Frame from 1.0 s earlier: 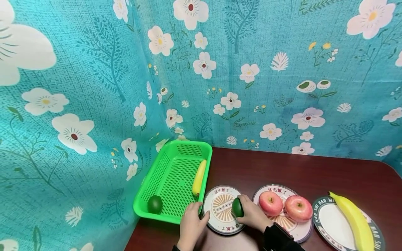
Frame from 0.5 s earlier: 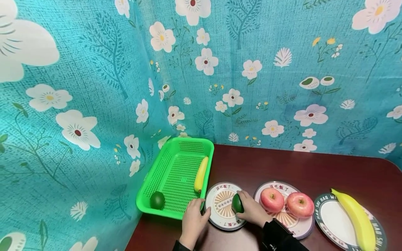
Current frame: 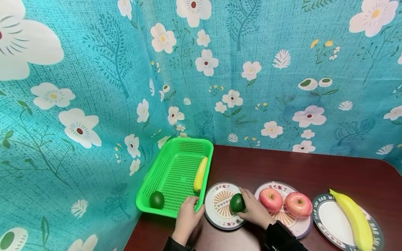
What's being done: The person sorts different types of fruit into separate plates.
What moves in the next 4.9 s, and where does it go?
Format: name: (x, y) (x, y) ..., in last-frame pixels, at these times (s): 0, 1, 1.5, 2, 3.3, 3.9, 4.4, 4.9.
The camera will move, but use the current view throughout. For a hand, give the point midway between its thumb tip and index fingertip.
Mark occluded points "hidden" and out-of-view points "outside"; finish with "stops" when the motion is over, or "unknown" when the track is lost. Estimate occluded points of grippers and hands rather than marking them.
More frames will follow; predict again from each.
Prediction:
dark green avocado: (156, 200) hidden hidden (168, 187) (231, 206) (226, 194) (216, 197) (216, 198)
right hand: (240, 203) (238, 226) (241, 229) (241, 225) (229, 203) (224, 194) (214, 197) (215, 200)

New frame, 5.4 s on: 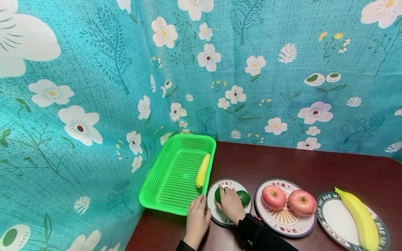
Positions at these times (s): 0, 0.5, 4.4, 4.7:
yellow banana: (203, 171) (203, 171) (197, 167) (206, 184)
left hand: (207, 204) (207, 204) (197, 168) (206, 186)

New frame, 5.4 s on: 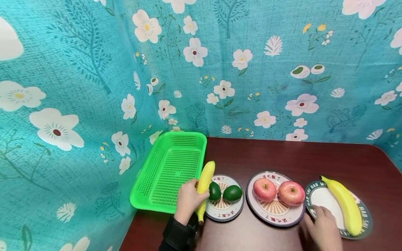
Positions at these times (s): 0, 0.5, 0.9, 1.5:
yellow banana: (203, 188) (227, 196) (232, 203) hidden
left hand: (205, 190) (227, 192) (234, 201) unknown
right hand: (311, 213) (244, 200) (235, 207) unknown

